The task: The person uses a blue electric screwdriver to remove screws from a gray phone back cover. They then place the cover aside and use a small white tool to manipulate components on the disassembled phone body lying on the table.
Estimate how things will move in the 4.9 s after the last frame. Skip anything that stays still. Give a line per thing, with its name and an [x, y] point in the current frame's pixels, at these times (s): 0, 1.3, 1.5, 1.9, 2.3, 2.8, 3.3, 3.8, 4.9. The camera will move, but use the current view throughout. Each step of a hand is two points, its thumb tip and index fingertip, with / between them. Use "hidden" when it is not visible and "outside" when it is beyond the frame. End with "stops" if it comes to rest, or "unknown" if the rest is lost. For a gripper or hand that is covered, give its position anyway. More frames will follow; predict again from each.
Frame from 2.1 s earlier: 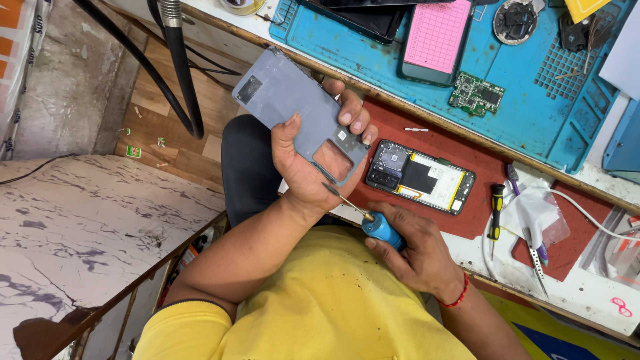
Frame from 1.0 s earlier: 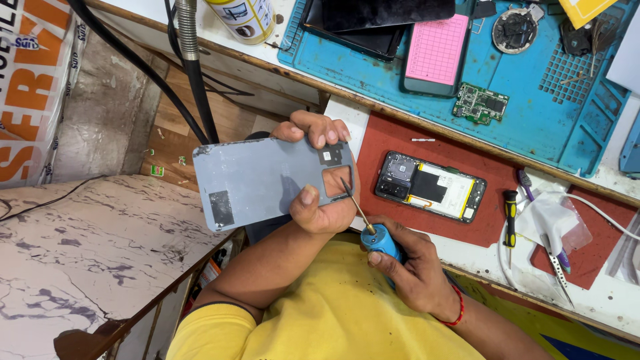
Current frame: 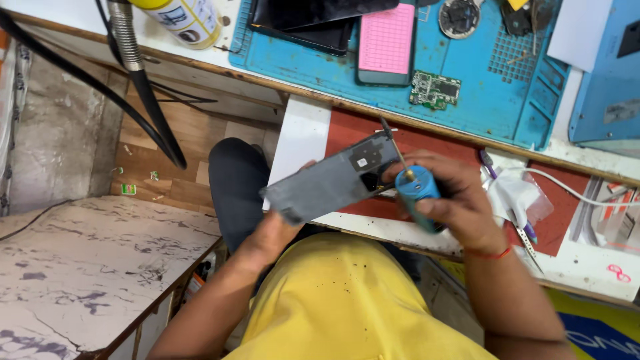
gray phone back cover: [332, 181] [299, 198] [301, 193] [302, 193] [306, 192] [307, 195] [313, 201] stops
blue electric screwdriver: [417, 190] [423, 169] [415, 168] [411, 172] [414, 176] [411, 183] [408, 189] [403, 201] [397, 215]
left hand: [255, 257]/[313, 167] [307, 190]/[318, 156] [303, 192]/[320, 153] [304, 192]/[323, 150] [309, 193]/[328, 154] [310, 194]/[331, 155] [320, 197]/[341, 161] [322, 194]/[336, 167] [320, 191]/[333, 164]
right hand: [421, 209]/[394, 179] [415, 181]/[410, 144] [411, 179]/[403, 143] [407, 182]/[400, 148] [408, 187]/[403, 155] [404, 196]/[399, 160] [403, 202]/[397, 167] [395, 214]/[390, 179] [390, 227]/[381, 195]

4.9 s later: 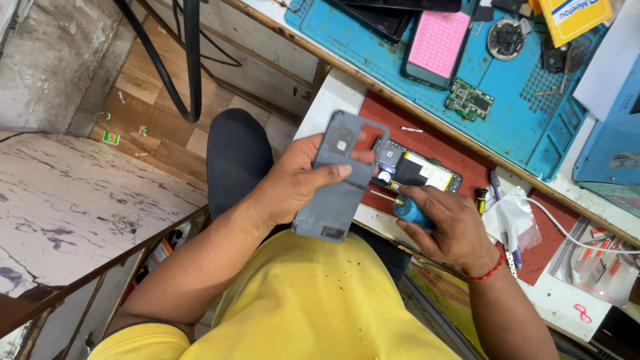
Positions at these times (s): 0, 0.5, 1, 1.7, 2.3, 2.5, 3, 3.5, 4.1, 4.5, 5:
gray phone back cover: [340, 177] [342, 126] [299, 101] [295, 95] [277, 105] [285, 111] [301, 166] [350, 198] [328, 194] [349, 179] [346, 182]
blue electric screwdriver: [411, 211] [389, 184] [368, 224] [370, 221] [361, 224] [358, 226] [381, 228] [412, 187] [555, 206] [474, 177] [454, 182]
left hand: [349, 169]/[365, 147] [336, 127]/[381, 106] [263, 91]/[334, 66] [260, 97]/[330, 65] [240, 149]/[299, 72] [239, 166]/[303, 80] [235, 124]/[307, 151] [345, 203]/[376, 167] [324, 188]/[354, 166] [332, 183]/[385, 164] [334, 171]/[387, 171]
right hand: [401, 221]/[401, 188] [382, 201]/[378, 166] [357, 234]/[364, 201] [357, 232]/[362, 201] [355, 232]/[348, 204] [355, 233]/[345, 206] [389, 229]/[369, 197] [408, 203]/[398, 172] [525, 211]/[550, 168] [454, 185]/[474, 146] [441, 192]/[454, 156]

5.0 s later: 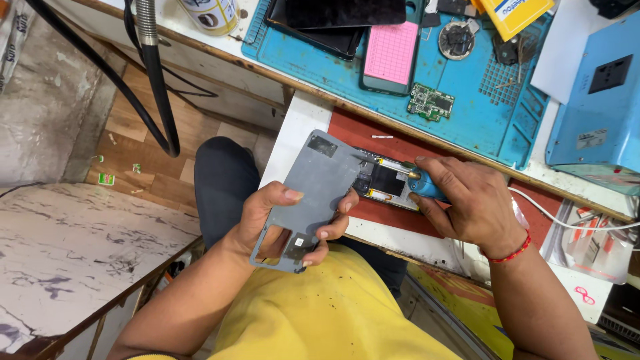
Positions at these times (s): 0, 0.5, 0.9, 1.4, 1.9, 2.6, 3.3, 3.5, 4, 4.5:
gray phone back cover: [309, 201] [329, 198] [332, 197] [330, 202] [335, 199] [331, 206] [329, 207] [328, 206] [337, 200] [347, 205]
blue electric screwdriver: [426, 185] [421, 194] [418, 201] [418, 202] [414, 205] [420, 205] [421, 207] [419, 207] [406, 206] [416, 203]
left hand: [293, 192]/[351, 184] [315, 188]/[365, 191] [324, 186]/[366, 189] [322, 190]/[365, 192] [326, 186]/[370, 191] [326, 191]/[370, 197] [322, 191]/[366, 198] [325, 192]/[368, 198] [331, 186]/[376, 189] [350, 179]/[371, 192]
right hand: [417, 196]/[421, 160] [406, 207]/[413, 175] [406, 209]/[415, 178] [407, 212]/[414, 181] [405, 214]/[411, 184] [408, 216]/[414, 183] [406, 217]/[415, 184] [406, 216]/[414, 184] [399, 218]/[407, 186] [401, 212]/[411, 182]

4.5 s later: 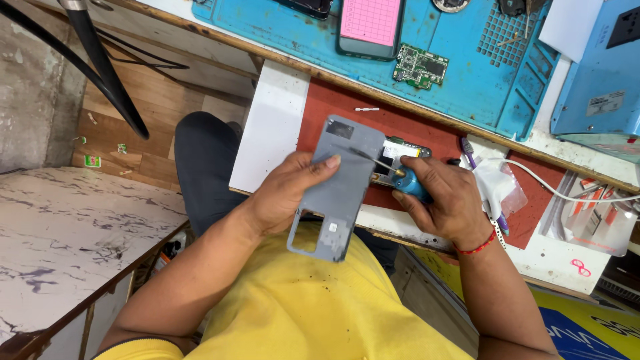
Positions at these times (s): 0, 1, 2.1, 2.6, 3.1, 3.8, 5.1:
gray phone back cover: [335, 188] [325, 203] [320, 203] [319, 203] [318, 198] [319, 193] [317, 186]
blue electric screwdriver: [410, 183] [412, 195] [401, 208] [404, 203] [406, 199] [396, 218] [389, 224]
left hand: [337, 160]/[361, 173] [325, 186]/[343, 190] [318, 185]/[338, 190] [320, 186]/[337, 194] [319, 181]/[334, 189] [316, 173]/[335, 176] [312, 165]/[333, 169]
right hand: [395, 193]/[404, 160] [401, 206]/[404, 173] [392, 218]/[393, 185] [396, 216]/[395, 182] [396, 210]/[398, 176] [387, 232]/[385, 197] [382, 237]/[381, 202]

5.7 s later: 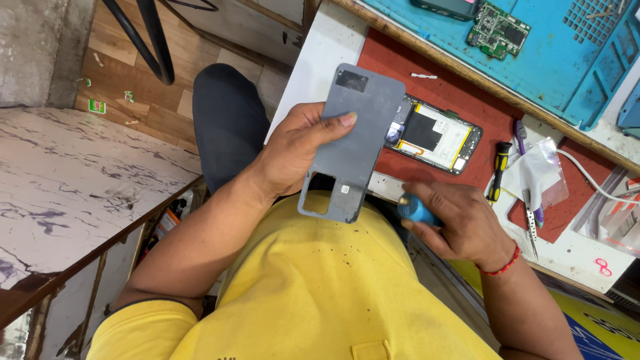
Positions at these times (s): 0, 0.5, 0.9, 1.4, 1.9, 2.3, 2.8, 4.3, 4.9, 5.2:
gray phone back cover: [351, 142] [328, 104] [348, 175] [340, 165] [356, 180] [356, 182] [344, 190] [342, 207] [341, 211] [339, 212]
blue electric screwdriver: [416, 209] [406, 204] [426, 176] [424, 167] [383, 175] [386, 177] [384, 181] [400, 185] stops
left hand: [348, 117]/[369, 122] [311, 90]/[334, 87] [240, 155]/[355, 144] [337, 152]/[350, 105] [354, 161]/[374, 124] [353, 164]/[374, 127] [349, 155]/[372, 138] [360, 174]/[381, 172] [359, 177]/[382, 176] [354, 204]/[378, 177]
right hand: [408, 218]/[410, 186] [398, 212]/[398, 176] [415, 195]/[410, 154] [394, 175]/[411, 133] [370, 186]/[385, 146] [369, 188]/[383, 149] [371, 193]/[384, 154] [388, 196]/[398, 158] [392, 195]/[401, 160] [394, 197]/[403, 160]

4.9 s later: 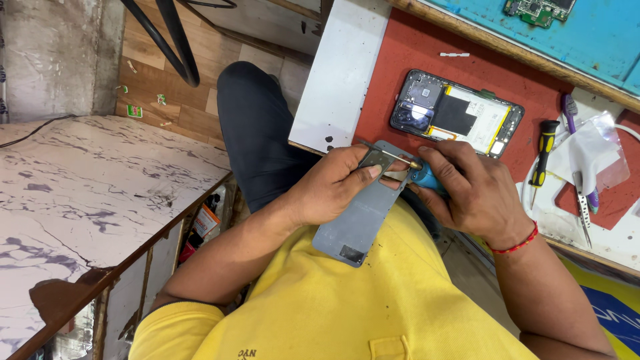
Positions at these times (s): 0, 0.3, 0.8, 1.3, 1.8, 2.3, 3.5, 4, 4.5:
gray phone back cover: [363, 204] [361, 204] [361, 210] [364, 211] [364, 213] [338, 153] [338, 76] hidden hidden
blue electric screwdriver: [425, 176] [427, 175] [429, 179] [433, 183] [431, 186] [415, 201] [451, 203] [595, 198] [588, 192]
left hand: [380, 169]/[404, 165] [376, 196]/[400, 167] [368, 203]/[393, 175] [372, 206]/[394, 167] [372, 206]/[392, 162] [307, 125]/[361, 93] [290, 48]/outside unknown
right hand: [416, 185]/[424, 148] [419, 187]/[425, 147] [424, 192]/[426, 154] [425, 196]/[430, 157] [422, 199]/[424, 161] [401, 213]/[411, 172] [438, 213]/[451, 183] [567, 189]/[611, 187] [579, 182]/outside

